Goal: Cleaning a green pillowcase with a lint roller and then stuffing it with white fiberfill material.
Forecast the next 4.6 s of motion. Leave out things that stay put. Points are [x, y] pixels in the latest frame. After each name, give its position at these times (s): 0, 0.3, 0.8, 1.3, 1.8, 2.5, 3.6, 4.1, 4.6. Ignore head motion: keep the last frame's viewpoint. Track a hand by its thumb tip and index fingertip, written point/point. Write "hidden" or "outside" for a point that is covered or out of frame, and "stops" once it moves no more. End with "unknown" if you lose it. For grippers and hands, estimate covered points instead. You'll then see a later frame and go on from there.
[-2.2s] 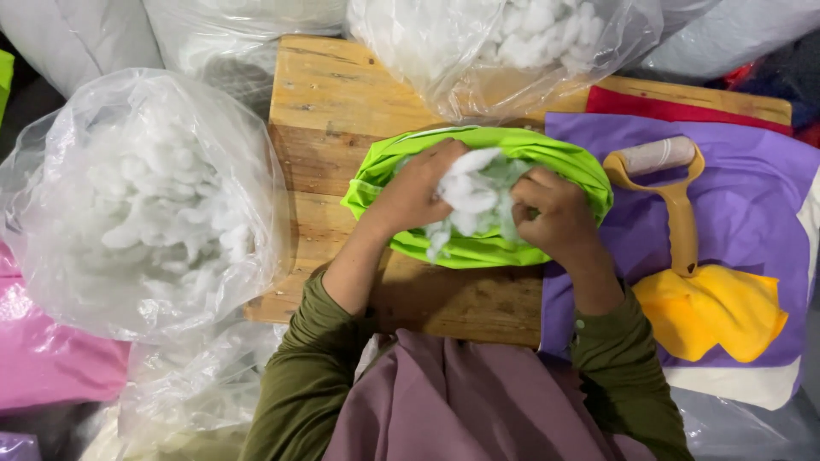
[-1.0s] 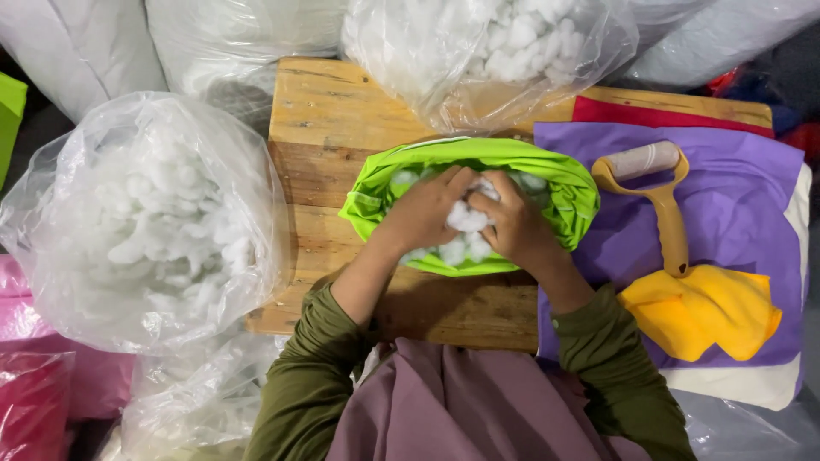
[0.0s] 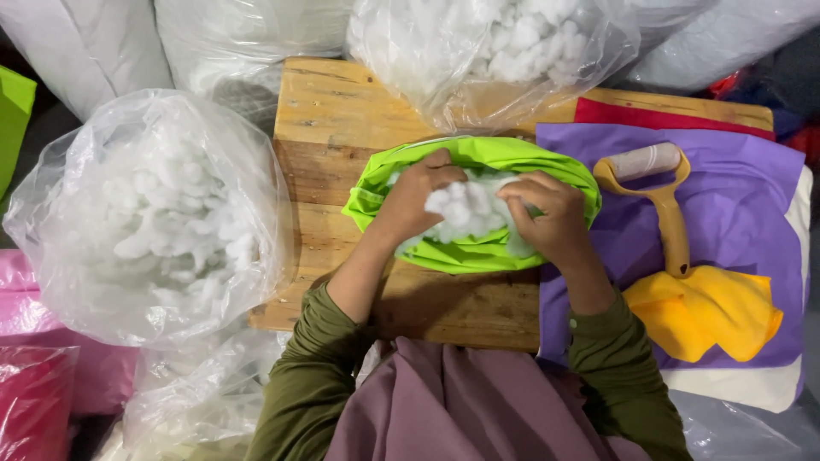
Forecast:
clump of white fiberfill: [469, 207] [463, 199] [469, 194] [465, 196] [463, 201] [461, 193] [471, 186] [465, 180] [471, 168]
left hand: [469, 203]/[464, 188] [458, 182]/[464, 184] [435, 187]/[444, 146] [432, 186]/[442, 163] [449, 238]/[470, 161] [423, 210]/[430, 169] [460, 236]/[466, 207] [437, 212]/[442, 182] [448, 225]/[452, 207]
right hand: [507, 193]/[495, 195] [493, 226]/[494, 186] [519, 201]/[503, 170] [512, 192]/[505, 189] [479, 198]/[479, 196] [483, 203]/[480, 168] [494, 221]/[487, 193] [472, 210]/[464, 188] [480, 223]/[475, 210]

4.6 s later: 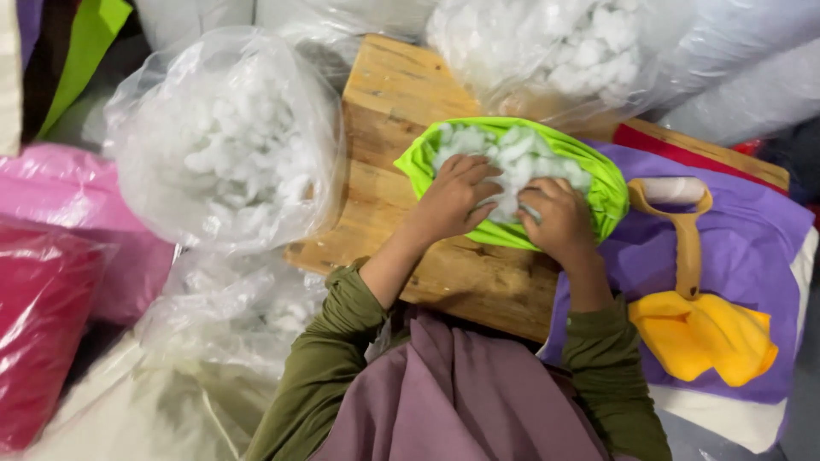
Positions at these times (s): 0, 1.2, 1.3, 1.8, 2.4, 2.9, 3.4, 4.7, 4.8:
clump of white fiberfill: [512, 169] [534, 176] [534, 176] [534, 176] hidden hidden hidden hidden hidden
clump of white fiberfill: hidden [245, 164] [239, 158] [396, 141] [515, 163] [507, 175] [522, 187] [520, 165] [527, 165]
left hand: [493, 206]/[500, 190] [275, 200]/[222, 152] [281, 200]/[208, 142] [402, 178]/[395, 103] [518, 165]/[506, 158] [476, 168]/[493, 153] [538, 182]/[529, 174] [491, 130]/[486, 133] [506, 163]/[515, 123]
right hand: [518, 213]/[517, 200] [267, 191]/[252, 178] [245, 179]/[228, 161] [383, 185]/[384, 159] [547, 184]/[548, 180] [541, 182]/[543, 170] [528, 192]/[529, 187] [569, 178]/[569, 161] [555, 176]/[559, 152]

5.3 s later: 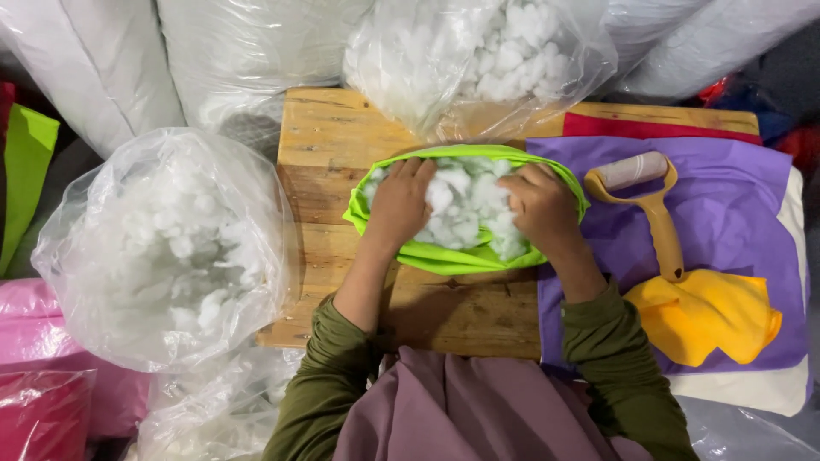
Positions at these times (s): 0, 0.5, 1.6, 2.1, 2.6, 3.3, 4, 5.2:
lime green pillowcase: [466, 209] [466, 209] [466, 209] [466, 209] [468, 205] [482, 222] [488, 227] [487, 242]
clump of white fiberfill: [464, 202] [461, 207] [454, 202] [469, 206] [437, 230] stops
left hand: [425, 206]/[431, 173] [451, 199]/[438, 195] [425, 221]/[430, 187] [453, 235]/[472, 187] [351, 205]/[365, 201] [337, 213]/[338, 205] [381, 225]/[352, 185] [327, 212]/[356, 243]
right hand: [508, 192]/[498, 186] [495, 193]/[487, 191] [480, 211]/[477, 192] [478, 223]/[477, 201] [561, 198]/[554, 205] [626, 215]/[634, 223] [621, 202]/[597, 186] [619, 193]/[598, 152]

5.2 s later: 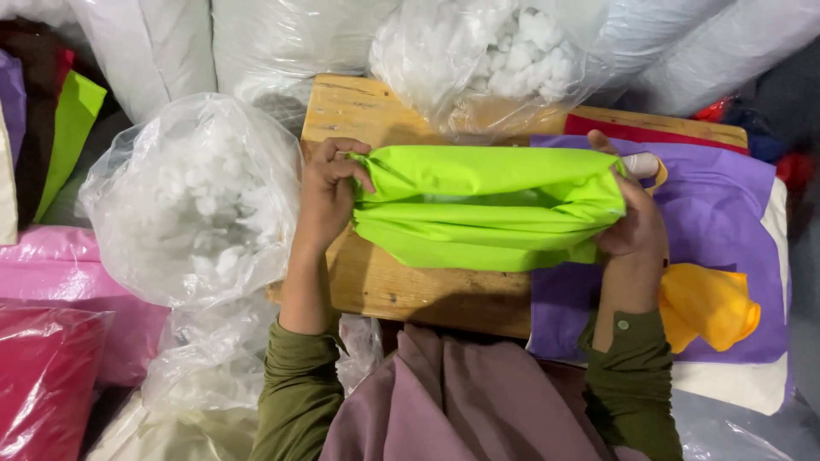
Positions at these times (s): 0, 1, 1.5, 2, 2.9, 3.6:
lime green pillowcase: [487, 206] [472, 194] [468, 188] [453, 191] [463, 186] [463, 186]
clump of white fiberfill: hidden hidden hidden hidden [214, 194] [172, 203]
left hand: [345, 161]/[369, 191] [403, 236]/[392, 158] [430, 219]/[431, 222] [411, 201]/[422, 195] [205, 211]/[178, 169] [201, 209]/[136, 157]
right hand: [609, 169]/[593, 134] [484, 233]/[477, 235] [476, 164]/[464, 147] [496, 197]/[478, 193] [226, 181]/[209, 154] [186, 227]/[153, 175]

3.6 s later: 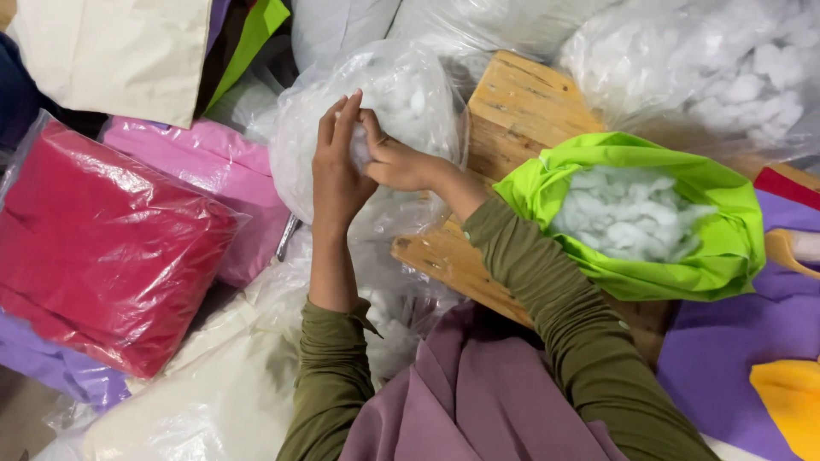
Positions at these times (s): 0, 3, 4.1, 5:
clump of white fiberfill: [361, 145] [654, 179] [638, 201] [614, 183]
left hand: [378, 159]/[359, 93] [639, 189]/[652, 175] [627, 200]/[641, 172] [614, 160]/[594, 140]
right hand: [363, 171]/[351, 113] [677, 229]/[700, 192] [693, 249]/[700, 233] [659, 218]/[654, 206]

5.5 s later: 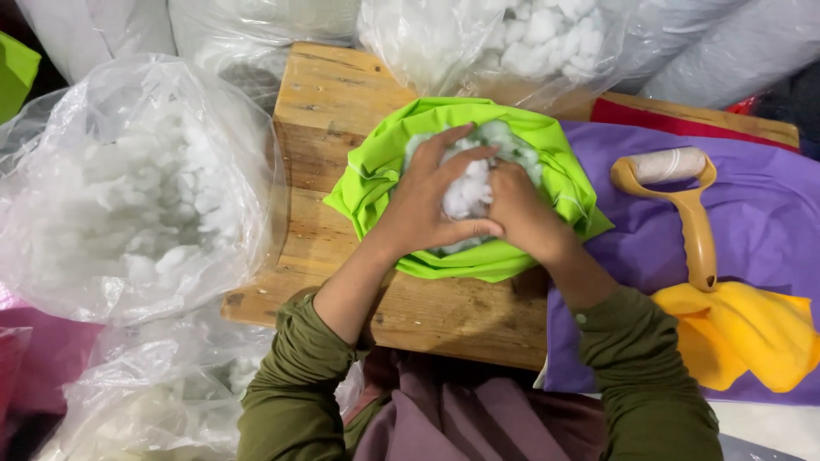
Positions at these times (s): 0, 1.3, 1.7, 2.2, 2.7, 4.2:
clump of white fiberfill: [469, 190] [460, 182] [461, 175] [462, 186] [458, 193] [476, 205]
left hand: [501, 237]/[494, 144] [453, 188]/[465, 162] [416, 162]/[420, 130] [423, 182]/[435, 155] [436, 197]/[436, 183] [440, 219]/[455, 184]
right hand: [469, 203]/[466, 194] [475, 190]/[460, 159] [524, 158]/[532, 159] [504, 201]/[496, 188] [486, 208]/[482, 208] [520, 214]/[515, 203]

